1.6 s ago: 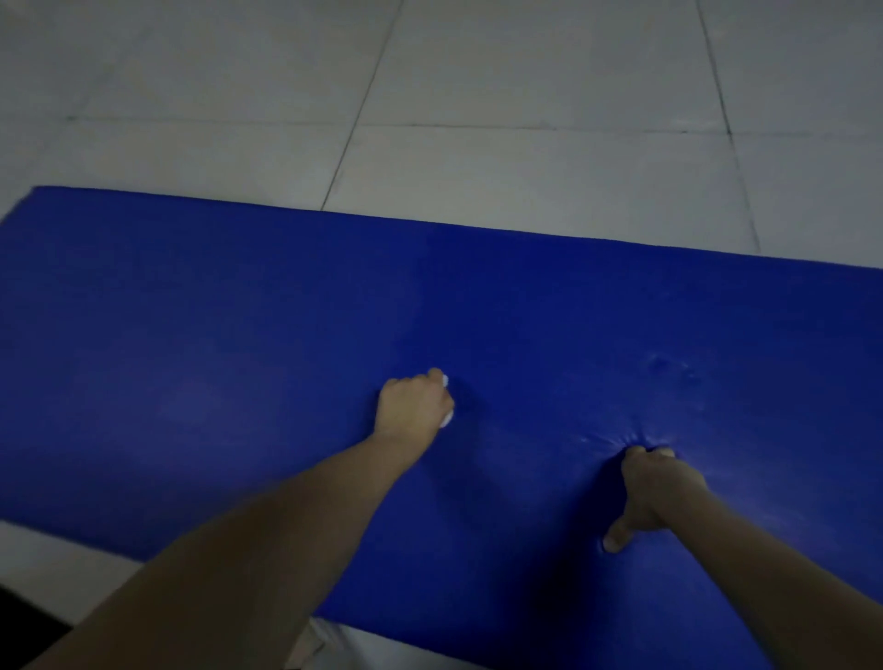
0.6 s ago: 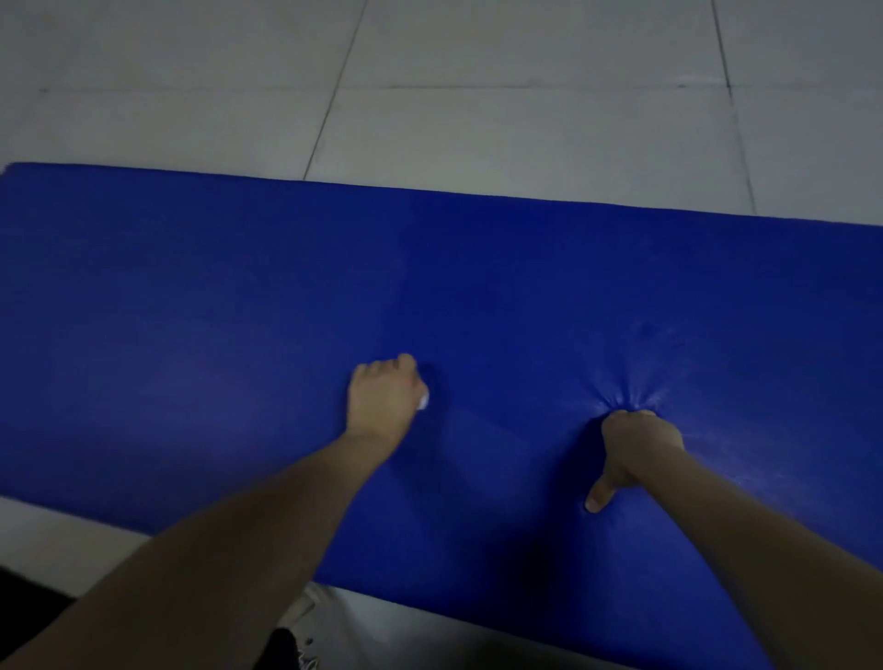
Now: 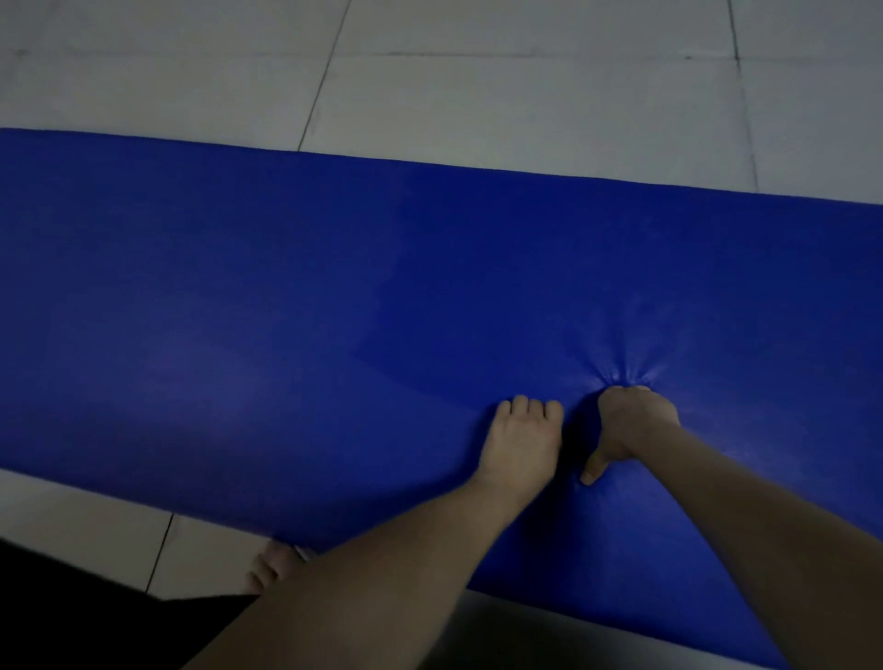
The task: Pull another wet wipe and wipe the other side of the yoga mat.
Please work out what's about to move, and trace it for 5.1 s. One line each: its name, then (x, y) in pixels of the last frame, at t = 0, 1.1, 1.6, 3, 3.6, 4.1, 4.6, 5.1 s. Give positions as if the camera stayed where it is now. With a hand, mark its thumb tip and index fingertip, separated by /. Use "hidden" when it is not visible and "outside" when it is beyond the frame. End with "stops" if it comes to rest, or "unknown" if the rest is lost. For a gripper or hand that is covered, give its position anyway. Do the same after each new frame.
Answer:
crumpled white wet wipe: hidden hidden hidden (535, 446) (362, 425) (360, 436) (358, 447) (559, 557)
left hand: (531, 444)/(532, 433) (558, 479)/(551, 469) (569, 474)/(558, 461) (524, 470)/(525, 462) (350, 419)/(350, 416) (549, 541)/(543, 529) (347, 451)/(349, 451) (543, 544)/(542, 543)
right hand: (570, 478)/(607, 414) (572, 477)/(606, 418) (562, 493)/(590, 447) (534, 553)/(572, 482) (533, 549)/(577, 484) (570, 513)/(584, 480) (534, 555)/(576, 490) (561, 547)/(581, 506)

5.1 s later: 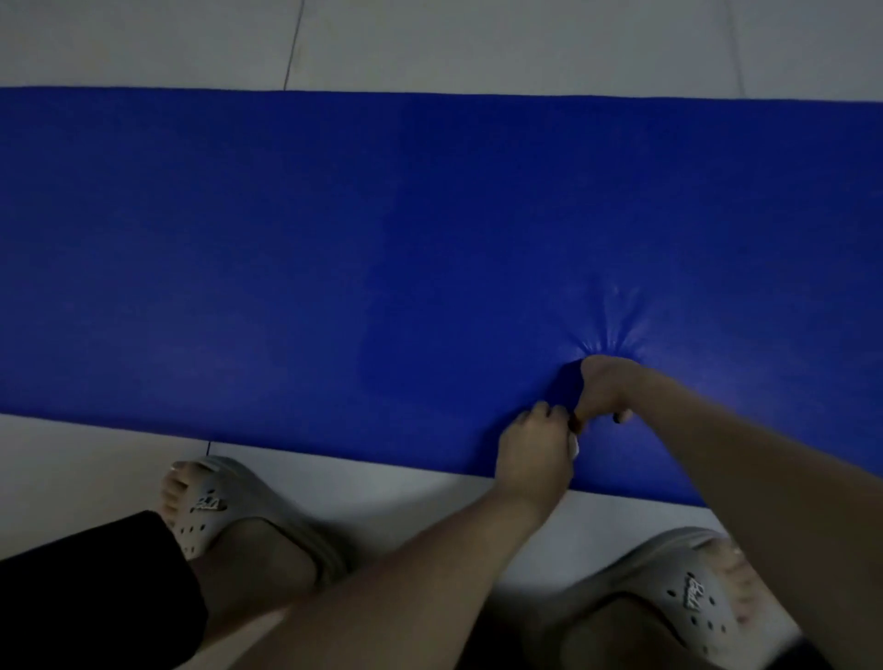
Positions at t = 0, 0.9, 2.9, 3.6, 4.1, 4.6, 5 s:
blue yoga mat: (455, 269) (455, 269) (422, 278) (393, 255) (692, 204) (652, 299) (530, 341)
crumpled white wet wipe: (573, 443) (507, 429) (350, 433) (279, 363) (722, 328) (628, 451) (555, 446)
left hand: (558, 434)/(557, 434) (495, 429)/(489, 429) (358, 441)/(359, 437) (299, 379)/(304, 366) (727, 333)/(750, 340) (644, 466)/(652, 467) (533, 442)/(544, 466)
right hand: (575, 434)/(590, 398) (594, 422)/(594, 404) (470, 453)/(497, 442) (557, 336)/(595, 314) outside (688, 442)/(703, 449) (535, 424)/(548, 453)

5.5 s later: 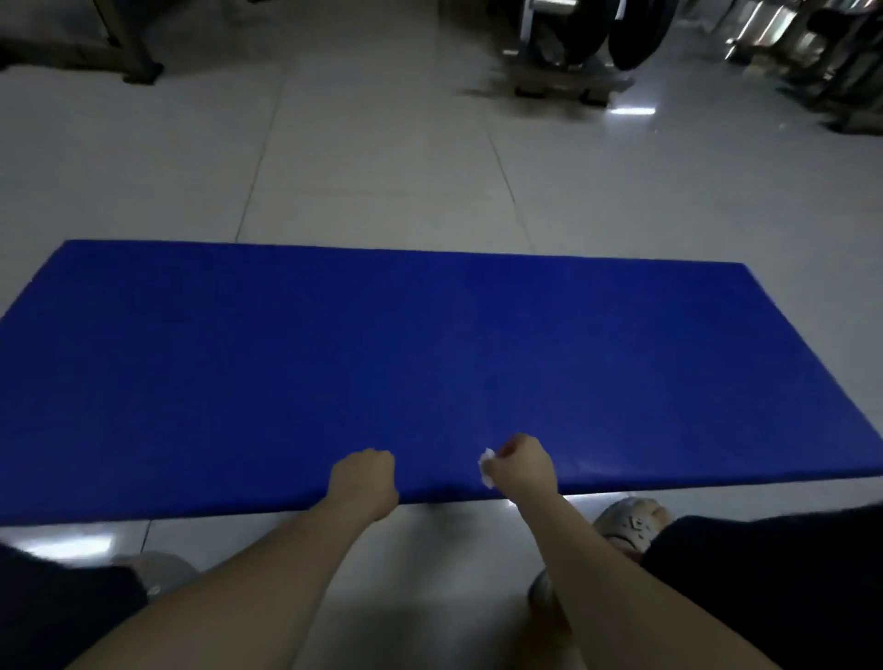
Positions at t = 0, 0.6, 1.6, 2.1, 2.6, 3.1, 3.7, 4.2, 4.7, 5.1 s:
blue yoga mat: (414, 359) (414, 359) (414, 359) (411, 373) (408, 383) (383, 382) (386, 389) stops
crumpled white wet wipe: (487, 466) (494, 465) (500, 510) (511, 505) (522, 500) (491, 475) (484, 501) (457, 505) (415, 498) (474, 475)
left hand: (380, 486)/(378, 486) (381, 475)/(388, 479) (381, 524)/(381, 535) unknown
right hand: (492, 448)/(501, 465) (495, 457)/(499, 474) (501, 496)/(506, 514) unknown

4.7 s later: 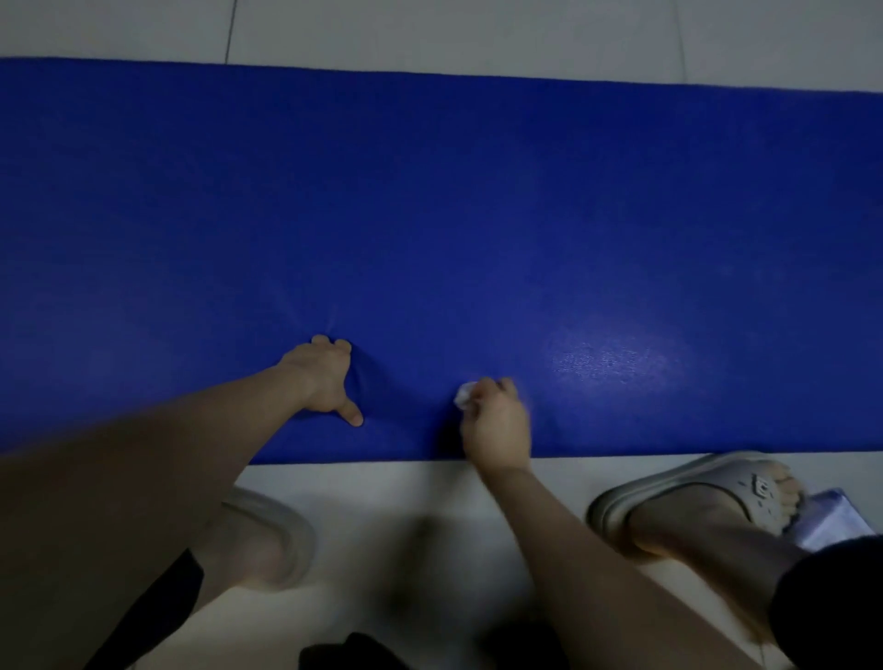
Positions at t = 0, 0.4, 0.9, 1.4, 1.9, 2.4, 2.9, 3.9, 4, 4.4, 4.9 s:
crumpled white wet wipe: (468, 397) (544, 379) (456, 364) (511, 340) (474, 328) (461, 308) (543, 295) (584, 262) (582, 259) (410, 248) (556, 242)
left hand: (369, 427)/(343, 356) (369, 427)/(344, 355) (369, 425)/(343, 360) (367, 425)/(344, 360) (367, 424)/(344, 359) (366, 425)/(343, 363) (364, 416)/(342, 371) (352, 326)/(325, 219) stops
right hand: (477, 399)/(472, 399) (546, 377)/(550, 382) (464, 363)/(464, 364) (517, 336)/(521, 345) (484, 328)/(489, 330) (468, 303)/(473, 314) (549, 288)/(557, 297) (590, 265)/(595, 273) (590, 257)/(594, 269) (426, 270)/(410, 269) (560, 247)/(568, 250)

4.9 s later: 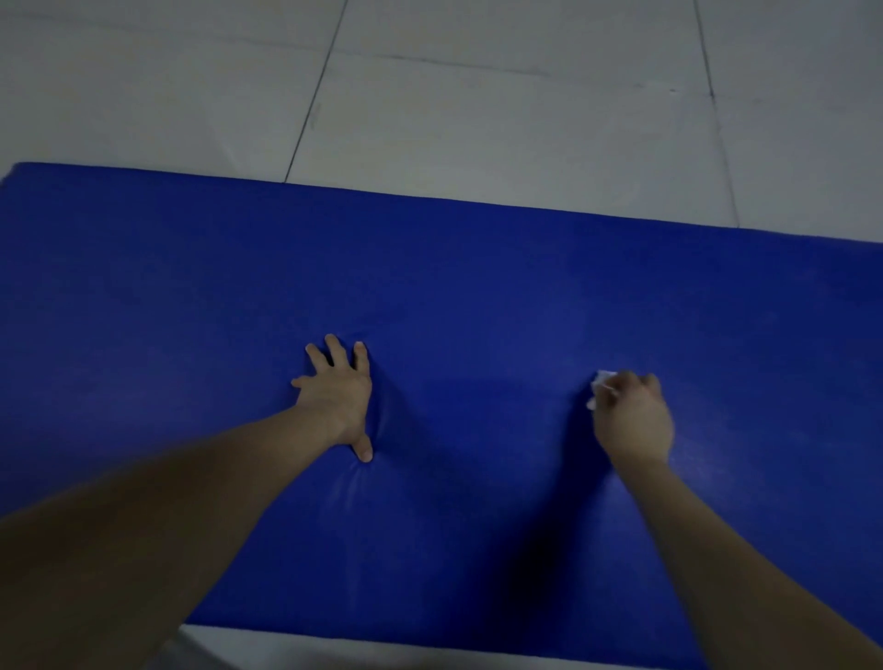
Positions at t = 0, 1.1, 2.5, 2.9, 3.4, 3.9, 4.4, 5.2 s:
crumpled white wet wipe: (602, 385) (608, 358) (428, 324) (629, 322) (437, 299) (625, 298) (435, 284) (460, 245)
left hand: (371, 462)/(358, 341) (373, 462)/(360, 340) (375, 460)/(361, 339) (384, 387)/(369, 293) (381, 390)/(373, 276) stops
right hand: (606, 392)/(615, 395) (608, 358)/(623, 362) (436, 324)/(439, 317) (628, 334)/(641, 330) (444, 303)/(449, 297) (628, 305)/(642, 304) (444, 283)/(447, 277) (465, 273)/(467, 249)

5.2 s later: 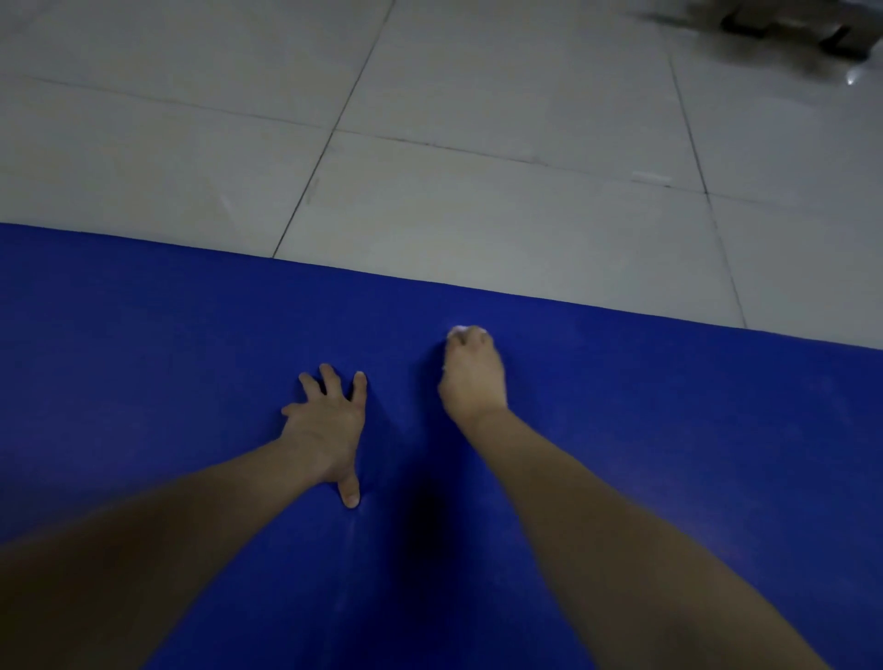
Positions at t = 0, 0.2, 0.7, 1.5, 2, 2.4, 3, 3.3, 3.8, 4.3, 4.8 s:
crumpled white wet wipe: (457, 334) (467, 345) (622, 344) (482, 315) (590, 316) (410, 293) (490, 297) (426, 309) (433, 312) (433, 302) hidden
left hand: (359, 505)/(359, 367) (359, 506)/(360, 367) (360, 505)/(360, 367) (359, 505)/(359, 367) (359, 504)/(359, 366) (362, 502)/(360, 366) (361, 501)/(360, 365) (359, 500)/(360, 364) (442, 332)/(420, 324) (422, 294)/(425, 290) (337, 279)/(332, 274)
right hand: (461, 365)/(464, 338) (483, 359)/(471, 348) (610, 382)/(616, 364) (447, 363)/(480, 322) (547, 327)/(586, 314) (374, 342)/(412, 293) (433, 327)/(487, 303) (447, 331)/(436, 320) (486, 458)/(528, 399) stops

